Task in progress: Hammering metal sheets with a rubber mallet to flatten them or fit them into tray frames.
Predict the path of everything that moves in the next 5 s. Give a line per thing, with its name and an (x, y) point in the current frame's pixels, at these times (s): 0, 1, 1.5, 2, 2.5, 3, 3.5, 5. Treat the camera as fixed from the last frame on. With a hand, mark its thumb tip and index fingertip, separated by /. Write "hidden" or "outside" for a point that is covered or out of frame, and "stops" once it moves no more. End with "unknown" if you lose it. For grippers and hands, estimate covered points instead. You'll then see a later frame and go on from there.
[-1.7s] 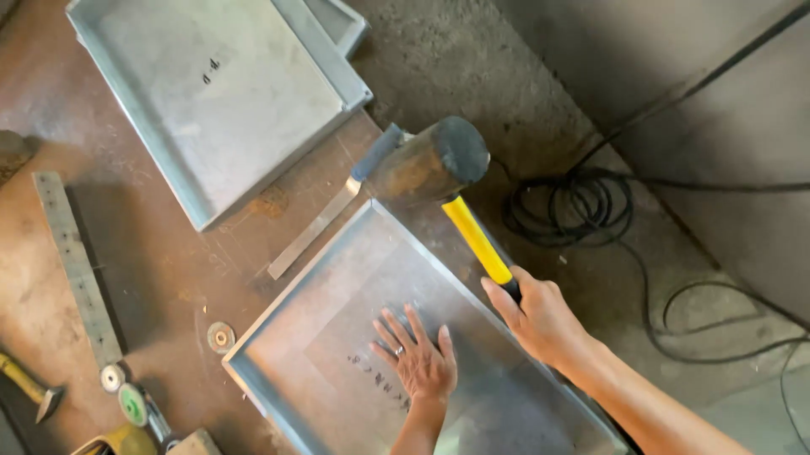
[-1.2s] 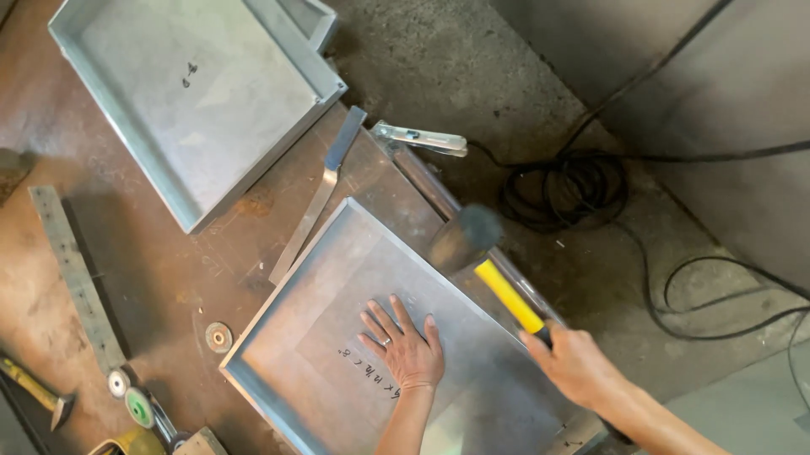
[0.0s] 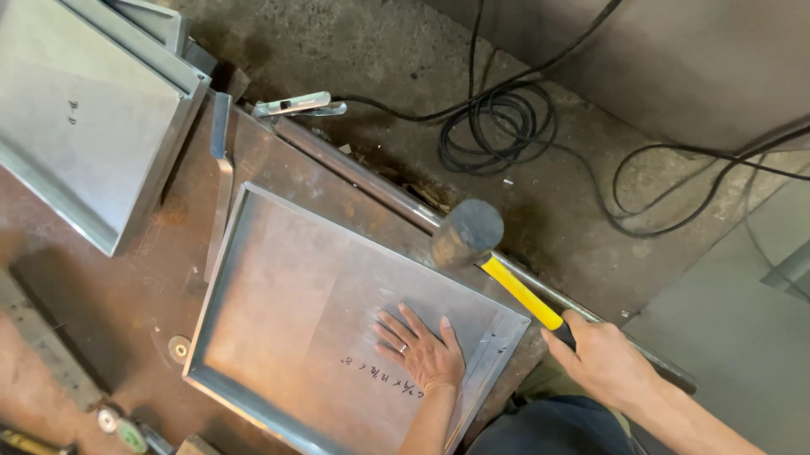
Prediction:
rubber mallet with yellow handle: (509, 281) (527, 218) (499, 210) (469, 203) (261, 382) (268, 385) (298, 367) outside
flat metal sheet with handwritten measurements: (399, 335) (414, 271) (383, 281) (349, 298) (358, 315) (358, 315) (341, 320) (359, 367)
left hand: (445, 327)/(399, 313) (412, 326)/(374, 309) (386, 328)/(355, 322) (356, 337)/(327, 335) (355, 323)/(325, 331) (365, 320)/(331, 328) (359, 320)/(327, 330) (377, 339)/(342, 356)
right hand: (543, 344)/(563, 334) (576, 272)/(591, 268) unknown

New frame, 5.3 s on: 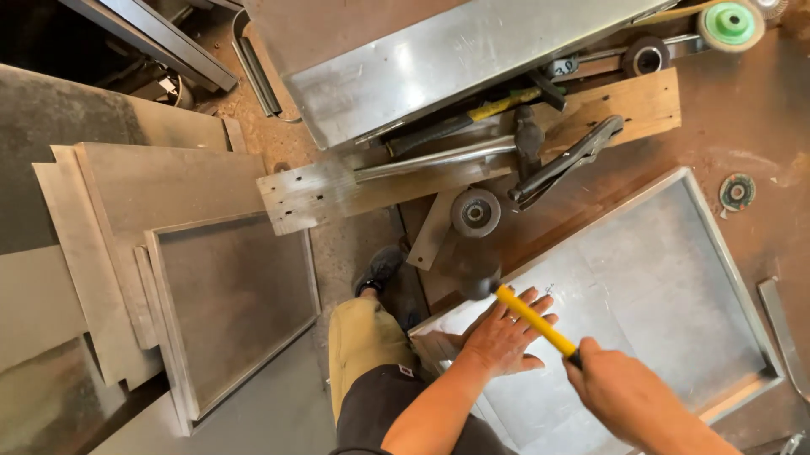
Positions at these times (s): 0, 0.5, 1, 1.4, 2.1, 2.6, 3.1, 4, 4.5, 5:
rubber mallet with yellow handle: (521, 311) (508, 328) (662, 297) (667, 272) (710, 344) outside outside outside outside outside
flat metal sheet with handwritten measurements: (538, 354) (538, 354) (593, 336) (604, 337) (640, 340) (717, 346) (752, 347) stops
left hand: (537, 372)/(551, 318) (538, 372)/(552, 325) (588, 355)/(600, 308) (611, 349)/(624, 299) (639, 343)/(650, 295) (702, 343)/(723, 304) (702, 343)/(723, 304) (699, 339)/(724, 299) stops
right hand: (566, 368)/(593, 365) (552, 383)/(574, 373) (678, 380)/(702, 385) (702, 339)/(732, 350) (682, 409)/(687, 430) outside outside outside outside outside

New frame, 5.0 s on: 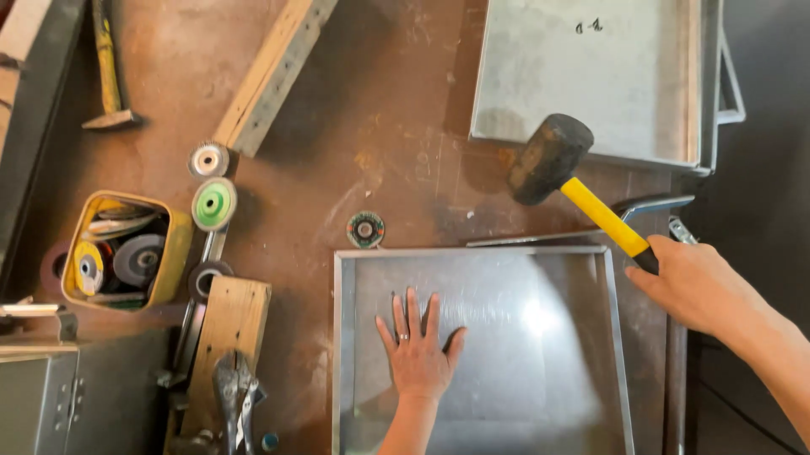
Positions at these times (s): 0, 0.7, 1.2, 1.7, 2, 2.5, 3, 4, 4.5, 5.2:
rubber mallet with yellow handle: (592, 206) outside outside outside outside outside outside outside stops
shallow metal tray: (478, 360) (478, 360) (478, 360) (478, 360) (478, 360) (478, 360) (478, 360) (445, 353) (440, 421) (419, 387)
flat metal sheet with handwritten measurements: (449, 339) outside outside outside outside outside outside outside outside outside
left hand: (464, 322)/(433, 287) outside/(458, 439) outside outside outside outside/(444, 448) outside outside outside outside
right hand: (629, 266)/(659, 260) outside outside outside outside outside unknown

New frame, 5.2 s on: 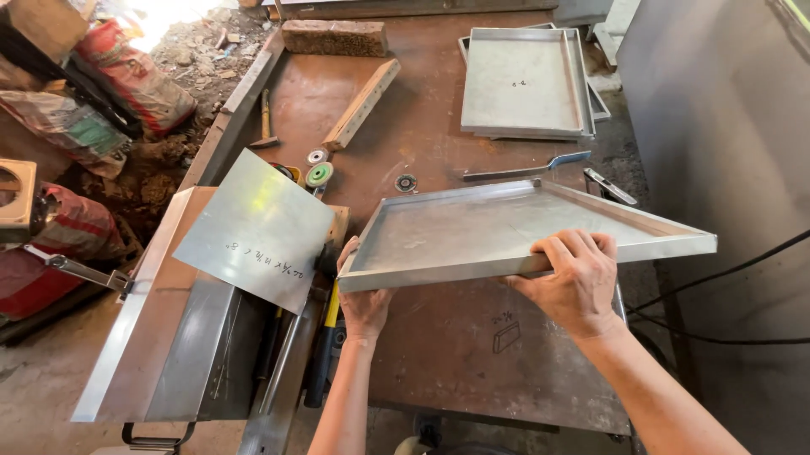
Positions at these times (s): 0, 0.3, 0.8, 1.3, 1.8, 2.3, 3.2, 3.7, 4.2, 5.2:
rubber mallet with yellow handle: (330, 313) (330, 313) (330, 313) (330, 313) (330, 313) (330, 313) (330, 313) (330, 313) (330, 313) (321, 295)
shallow metal tray: (513, 234) (511, 233) (553, 198) (631, 210) (606, 272) (527, 283) (478, 297) (471, 288) (446, 323) (480, 303)
left hand: (404, 275)/(367, 242) (407, 272)/(374, 242) (422, 208)/(355, 183) (540, 363)/(526, 383) (451, 294)/(472, 302) (358, 260)/(383, 253) (351, 286)/(368, 287) unknown
right hand: (505, 276)/(534, 255) (506, 274)/(538, 253) (536, 221)/(595, 218) (751, 282)/(749, 287) (662, 292)/(687, 271) (599, 314)/(564, 302) (533, 340)/(503, 348) (479, 339)/(458, 366) (521, 391)/(506, 419) (514, 390)/(498, 409)

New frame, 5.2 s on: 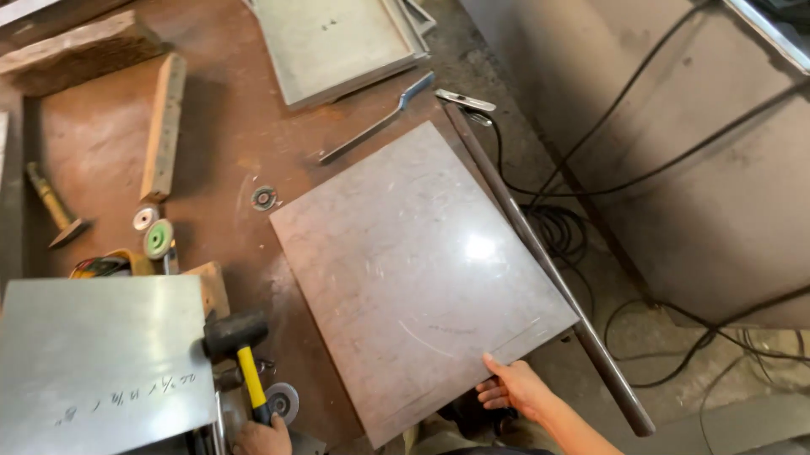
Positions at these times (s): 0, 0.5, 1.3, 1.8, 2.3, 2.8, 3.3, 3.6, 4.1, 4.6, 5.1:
rubber mallet with yellow handle: (249, 375) (390, 329) (680, 232) (626, 225) (517, 155) (486, 107) (489, 123) (486, 134) (514, 147) (512, 137) (535, 182)
shallow metal tray: (418, 278) (407, 270) (405, 259) stops
right hand: (488, 357)/(483, 380) (483, 371)/(486, 392) (616, 285)/(610, 286) (601, 298)/(599, 295) (520, 223)/(531, 228) (506, 171)/(509, 171) (506, 175)/(519, 182) (506, 193)/(523, 198) (530, 206)/(545, 216) (523, 209)/(532, 205) (530, 265)/(546, 267)

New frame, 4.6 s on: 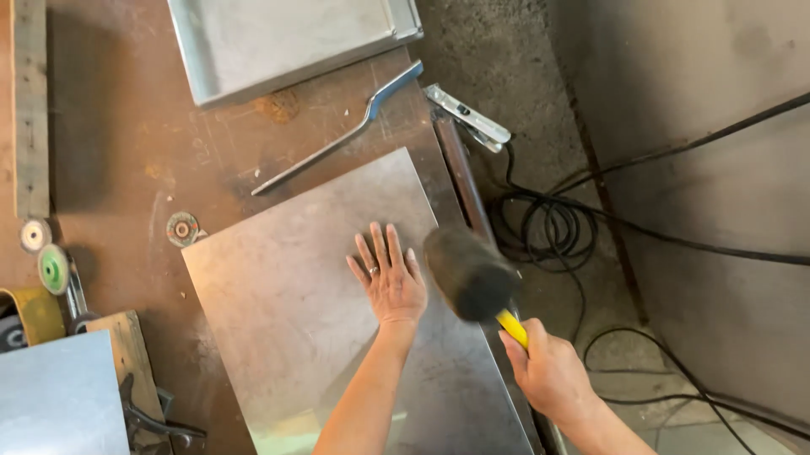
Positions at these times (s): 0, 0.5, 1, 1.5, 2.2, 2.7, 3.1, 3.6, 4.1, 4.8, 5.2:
rubber mallet with yellow handle: (500, 313) (483, 362) (468, 385) (460, 395) (471, 454) (506, 446) (546, 437) outside outside (519, 376) (565, 398)
shallow metal tray: (354, 322) (354, 322) (354, 322) (354, 322) (354, 322) (354, 322) (354, 322) (354, 322) (360, 296) (341, 292) (337, 323)
left hand: (411, 254)/(389, 227) (426, 253)/(421, 222) (496, 263)/(475, 265) (498, 261)/(477, 264) (464, 357)/(457, 327) (469, 382)/(456, 348) (492, 394)/(472, 354) (460, 380)/(458, 348) (442, 431)/(430, 424) (394, 391)/(404, 378) (406, 432)/(412, 416)
right hand: (508, 337)/(523, 330) (498, 404)/(519, 408) (478, 430)/(499, 429) (480, 432)/(502, 434) outside outside outside outside outside (509, 404)/(507, 407) (549, 421)/(534, 422)

